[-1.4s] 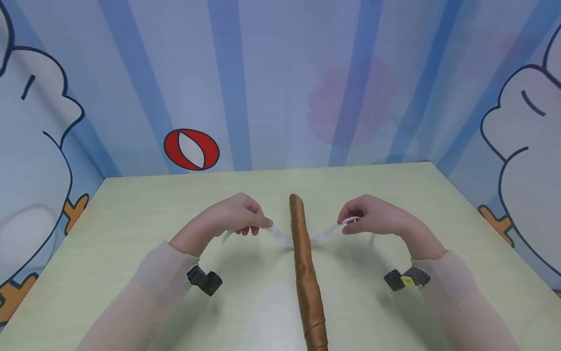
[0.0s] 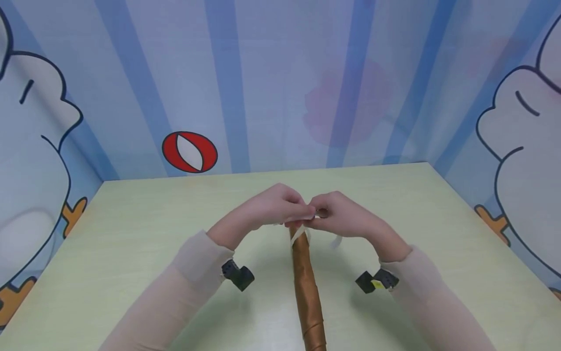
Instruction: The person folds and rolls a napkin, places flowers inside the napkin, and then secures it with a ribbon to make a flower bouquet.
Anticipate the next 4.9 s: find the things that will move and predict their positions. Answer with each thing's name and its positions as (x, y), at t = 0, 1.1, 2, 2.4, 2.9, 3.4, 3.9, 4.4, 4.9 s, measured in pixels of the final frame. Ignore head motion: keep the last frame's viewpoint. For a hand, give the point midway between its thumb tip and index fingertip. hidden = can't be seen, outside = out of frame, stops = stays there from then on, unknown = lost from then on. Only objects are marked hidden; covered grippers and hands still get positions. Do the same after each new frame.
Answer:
left hand: (303, 215) (297, 220) (303, 226) (301, 221) (303, 217) (303, 214) (305, 214) (306, 210) (302, 196)

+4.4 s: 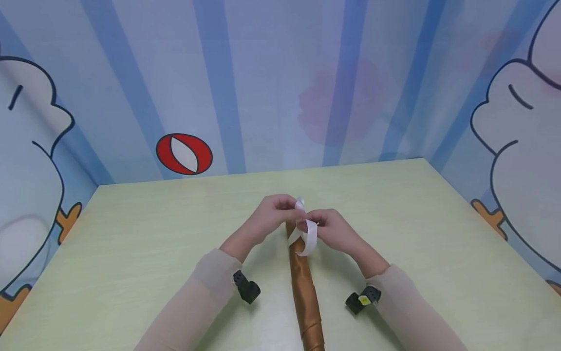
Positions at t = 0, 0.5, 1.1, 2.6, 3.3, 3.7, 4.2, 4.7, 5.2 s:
left hand: (301, 209) (298, 196) (294, 192) (299, 228) stops

